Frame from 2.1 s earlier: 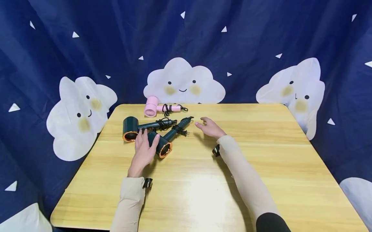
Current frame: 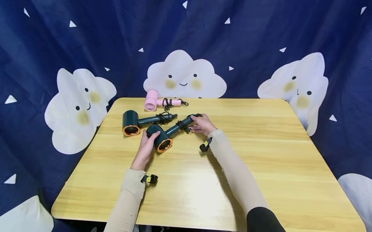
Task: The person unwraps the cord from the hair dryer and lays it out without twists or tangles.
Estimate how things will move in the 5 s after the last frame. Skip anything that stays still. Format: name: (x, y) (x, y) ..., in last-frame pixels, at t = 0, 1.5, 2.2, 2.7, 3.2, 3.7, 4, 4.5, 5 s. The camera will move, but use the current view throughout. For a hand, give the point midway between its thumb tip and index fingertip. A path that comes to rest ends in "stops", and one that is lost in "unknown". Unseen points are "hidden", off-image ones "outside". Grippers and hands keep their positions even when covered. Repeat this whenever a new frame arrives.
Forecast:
dark green hair dryer with orange rim and black cord: (168, 133) (178, 123) (179, 120) (180, 118) (179, 118) (178, 119) (178, 119) (177, 121) (178, 123)
left hand: (149, 130) (160, 111) (165, 107) (169, 108) (171, 115) (171, 117) (170, 118) stops
right hand: (194, 116) (207, 115) (209, 114) (210, 113) (210, 113) (208, 113) (208, 117) (212, 115) (209, 119)

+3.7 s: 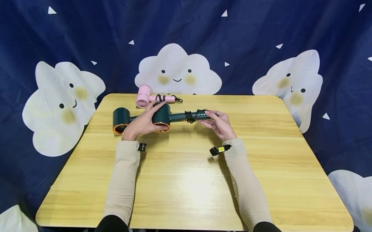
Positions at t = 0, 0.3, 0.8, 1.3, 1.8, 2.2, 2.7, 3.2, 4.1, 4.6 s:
right hand: (204, 112) (204, 115) (208, 113) (205, 117) (205, 117) (206, 114) (206, 113) (206, 111) (206, 115) (206, 120)

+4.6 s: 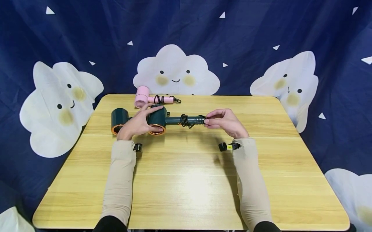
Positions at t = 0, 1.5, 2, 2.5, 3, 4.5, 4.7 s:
right hand: (205, 120) (207, 127) (210, 123) (212, 118) (212, 115) (210, 113) (209, 115)

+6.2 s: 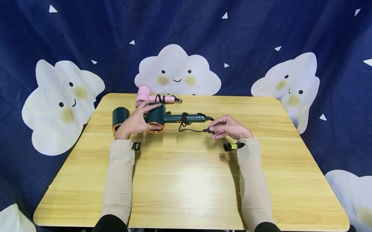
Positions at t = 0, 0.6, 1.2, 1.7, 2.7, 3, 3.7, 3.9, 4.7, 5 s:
right hand: (209, 129) (209, 126) (211, 126) (213, 122) (215, 112) (215, 110) (213, 110) (212, 111) (208, 119) (208, 116)

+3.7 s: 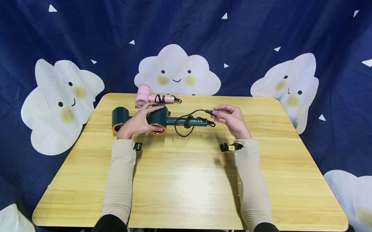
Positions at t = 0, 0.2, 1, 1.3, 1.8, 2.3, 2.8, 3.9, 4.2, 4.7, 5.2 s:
right hand: (213, 110) (211, 111) (208, 119) (207, 116) (209, 120) (212, 122) (212, 125) (214, 119) (214, 115) (217, 111) (218, 110)

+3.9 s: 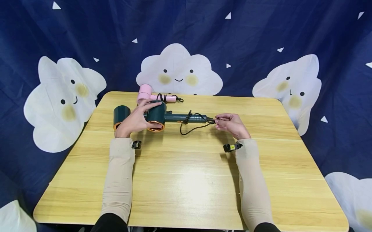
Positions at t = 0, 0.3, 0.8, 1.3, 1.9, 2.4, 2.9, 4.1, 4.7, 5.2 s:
right hand: (215, 120) (216, 115) (219, 111) (220, 110) (220, 106) (220, 106) (220, 108) (216, 114) (217, 117) (218, 119)

